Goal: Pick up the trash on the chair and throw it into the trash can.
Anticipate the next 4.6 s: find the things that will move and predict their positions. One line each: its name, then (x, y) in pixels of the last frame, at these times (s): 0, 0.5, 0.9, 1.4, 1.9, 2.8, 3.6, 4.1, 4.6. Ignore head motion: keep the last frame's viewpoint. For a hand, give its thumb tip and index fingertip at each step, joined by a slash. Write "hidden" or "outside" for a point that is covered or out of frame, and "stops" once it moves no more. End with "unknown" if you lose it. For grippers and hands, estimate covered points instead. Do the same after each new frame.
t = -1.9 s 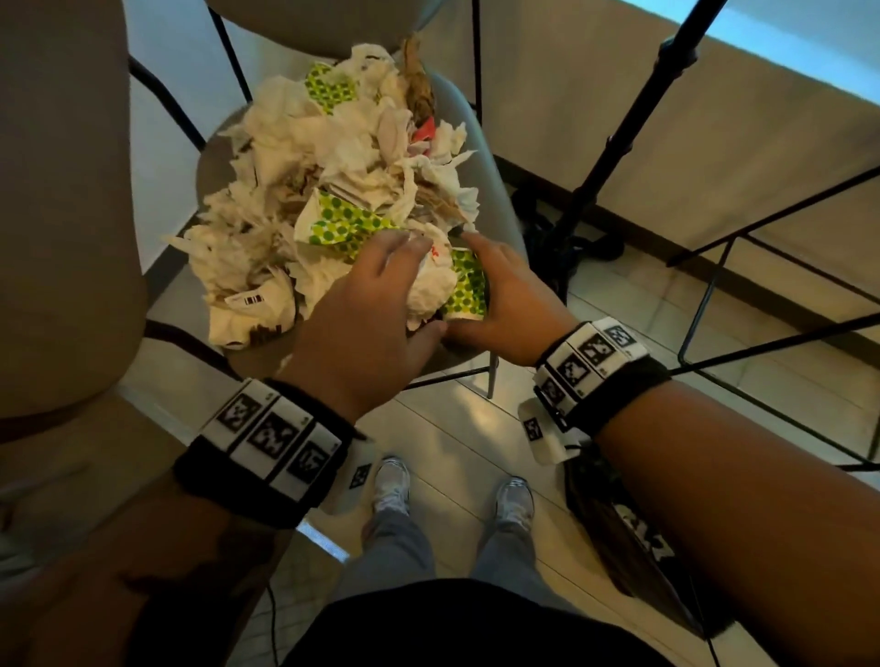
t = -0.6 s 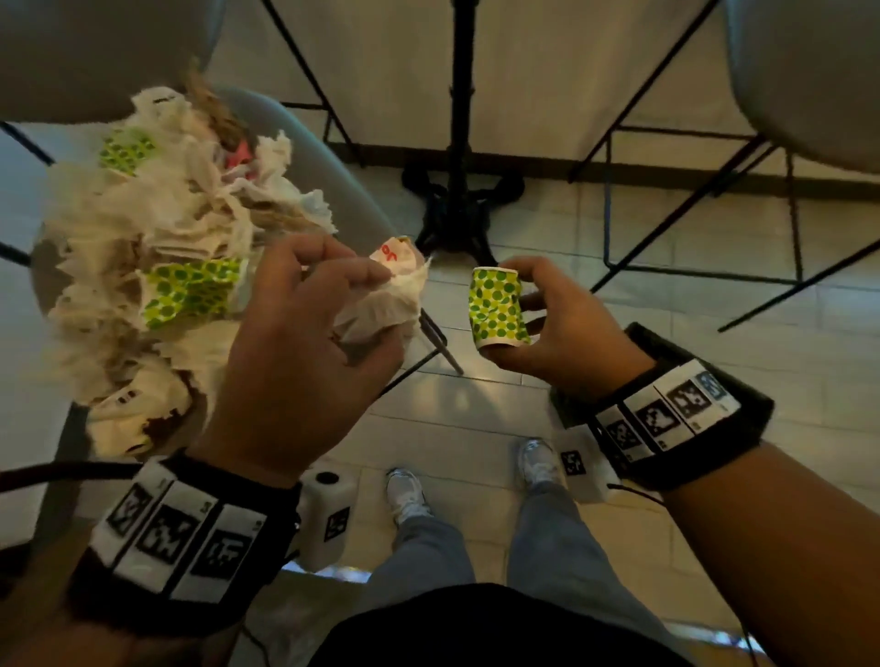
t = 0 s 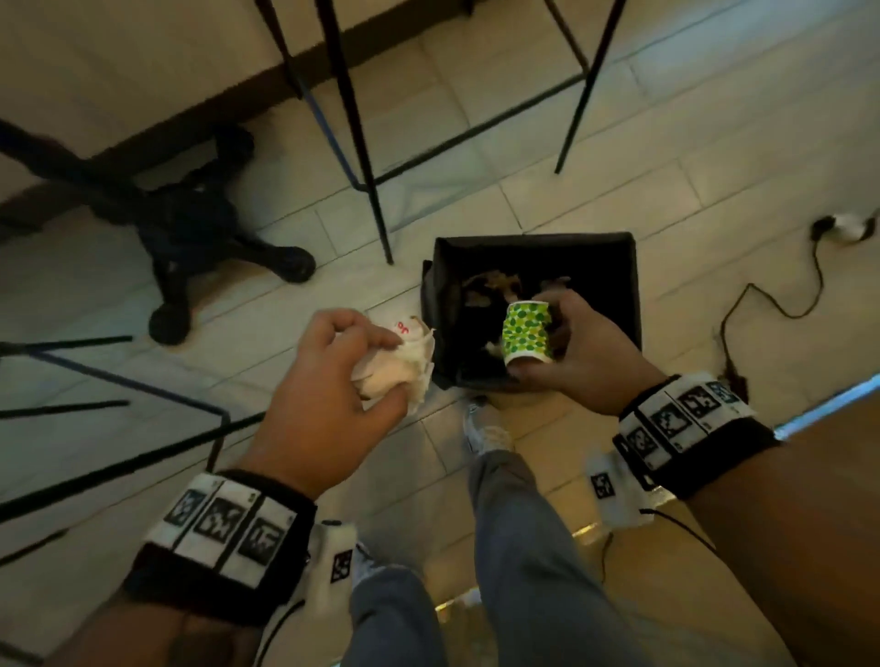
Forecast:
crumpled white wrapper with red print: (397, 363) (466, 347) (488, 295) stops
green dotted paper cup: (527, 333) (544, 339) (539, 323) stops
left hand: (410, 393)/(400, 346) (486, 348)/(480, 320) (506, 370)/(493, 313) (412, 398)/(407, 371) outside unknown
right hand: (511, 369)/(532, 303) (537, 333)/(560, 320) (531, 325)/(582, 308) (489, 370)/(494, 349) outside outside outside outside outside

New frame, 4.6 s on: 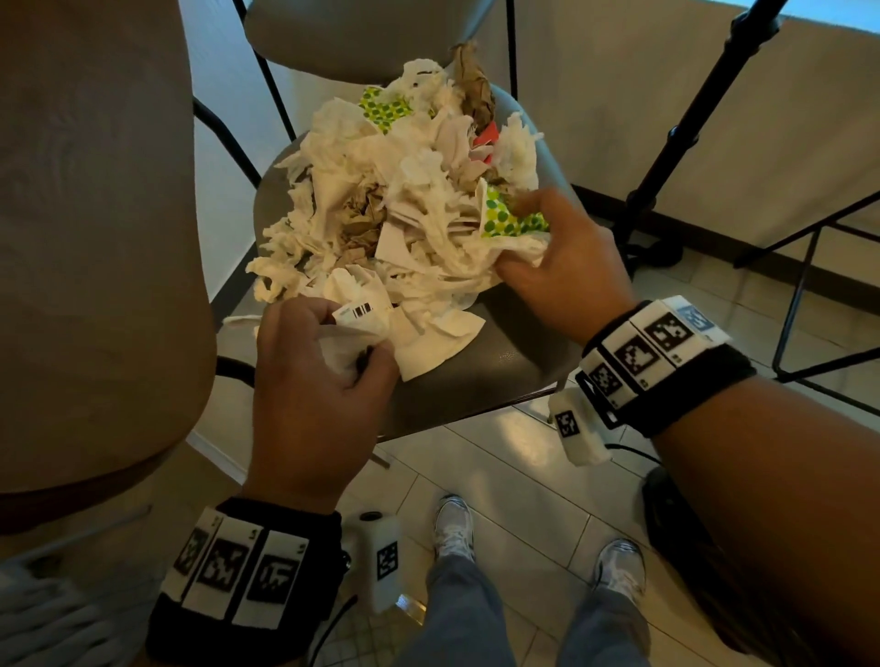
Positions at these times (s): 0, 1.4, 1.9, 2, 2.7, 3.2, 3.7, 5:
crumpled paper with barcode: (352, 330) hidden outside outside (807, 551) (815, 522) hidden hidden
long twisted white tissue: (502, 252) (804, 291) outside outside (829, 598) (787, 552) hidden hidden
right hand: (495, 247)/(513, 203) outside outside outside (851, 608)/(840, 611) (801, 570)/(817, 589) (788, 426)/(785, 419) (514, 190)/(515, 179)

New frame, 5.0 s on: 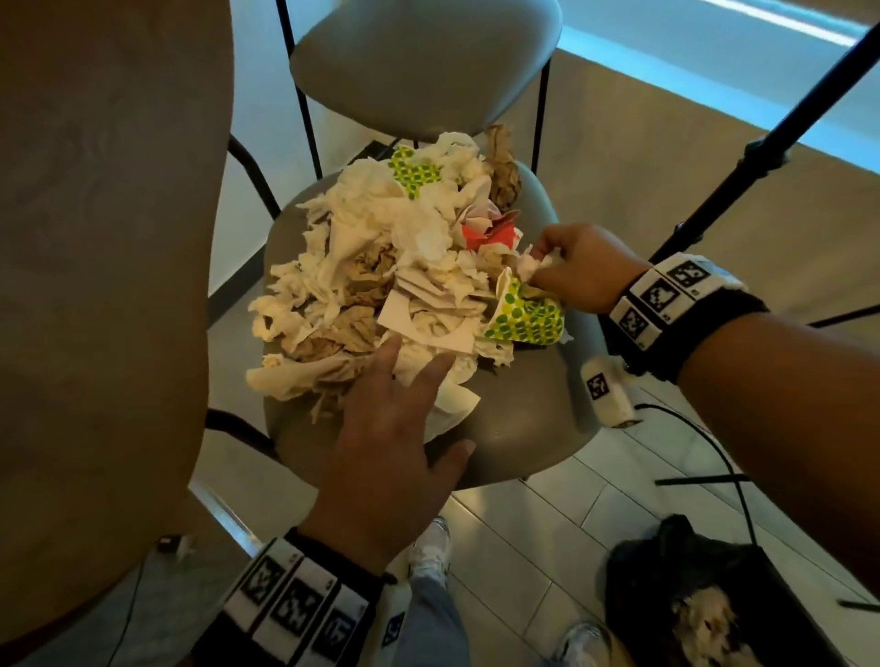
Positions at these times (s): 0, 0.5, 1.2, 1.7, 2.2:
folded white napkin: (451, 402) (455, 410) (440, 404) (668, 483) outside
twisted brown paper napkin: (502, 165) (502, 165) (550, 248) (745, 271) outside
left hand: (470, 450)/(450, 359) (465, 444)/(455, 397) (466, 433)/(446, 385) unknown
right hand: (527, 276)/(529, 264) (500, 290)/(506, 264) (544, 244)/(537, 241) (752, 280)/(761, 280) outside

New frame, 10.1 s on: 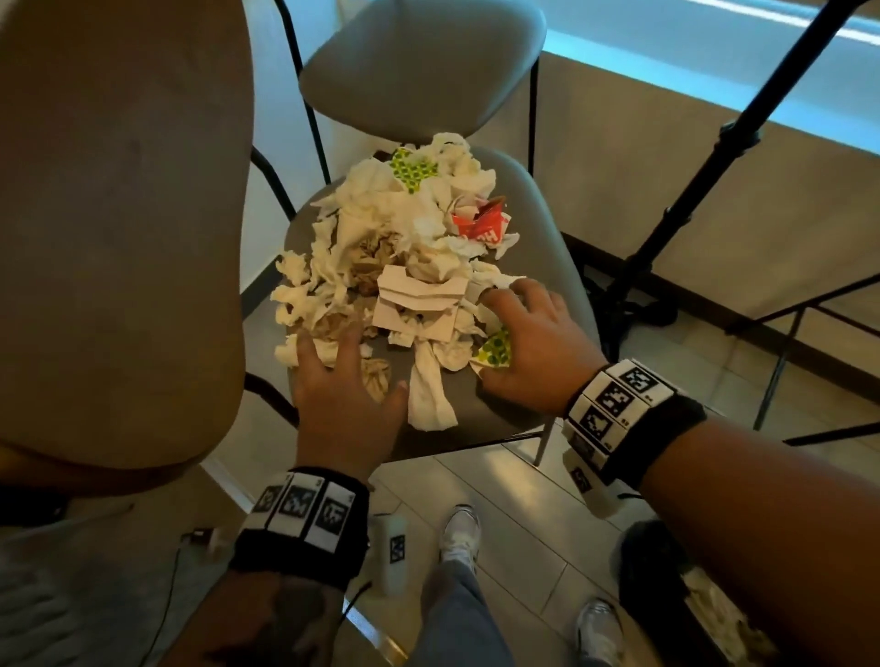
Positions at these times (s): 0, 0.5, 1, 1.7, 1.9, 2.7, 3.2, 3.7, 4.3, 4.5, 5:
crushed green dotted paper cup: (495, 349) (520, 357) (519, 356) (608, 391) (708, 459) outside (788, 628) stops
wad of white and brown tissue: (337, 362) (347, 365) (345, 358) (477, 397) (592, 435) (819, 606) hidden hidden hidden hidden hidden
left hand: (404, 386)/(360, 328) (381, 371)/(369, 373) (378, 361)/(330, 339) (510, 401)/(486, 416) (631, 451)/(606, 458) outside/(826, 613) (853, 657)/(798, 576) (720, 653)/(667, 571) (434, 542)/(417, 503) (385, 454)/(356, 406) (436, 410)/(378, 322)
right hand: (478, 376)/(483, 295) (509, 375)/(520, 317) (506, 375)/(516, 319) (595, 416)/(621, 360) (703, 479)/(738, 433) outside outside (738, 624)/(737, 636) (563, 425)/(574, 400) (451, 339)/(465, 259) (428, 340)/(426, 288)

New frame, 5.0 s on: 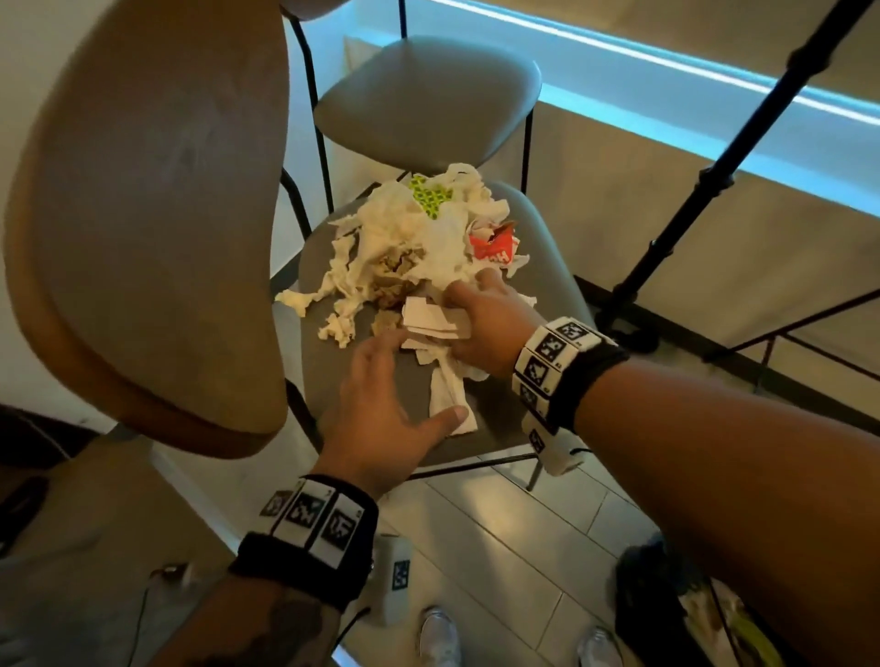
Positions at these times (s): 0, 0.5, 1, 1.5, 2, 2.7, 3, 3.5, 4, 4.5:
bunch of cardboard pieces and tissue: (437, 319) (457, 317) (537, 276) (791, 356) (877, 645) outside (745, 647) (745, 647) hidden hidden
white tissue strip: (451, 396) (451, 396) (451, 396) (513, 426) (676, 450) (789, 628) hidden hidden hidden hidden
left hand: (463, 412)/(408, 328) (480, 408)/(408, 301) (482, 377)/(430, 283) (526, 390)/(519, 380) (740, 383)/(689, 393) (811, 617)/(813, 618) (814, 658)/(792, 604) (805, 572)/(789, 539) (668, 405)/(664, 383) (467, 299)/(398, 235)
right hand: (448, 349)/(445, 301) (457, 330)/(474, 312) (551, 276)/(563, 269) (843, 354)/(874, 333) outside outside outside (785, 615)/(783, 619) (717, 373)/(711, 370) (476, 226)/(484, 144)

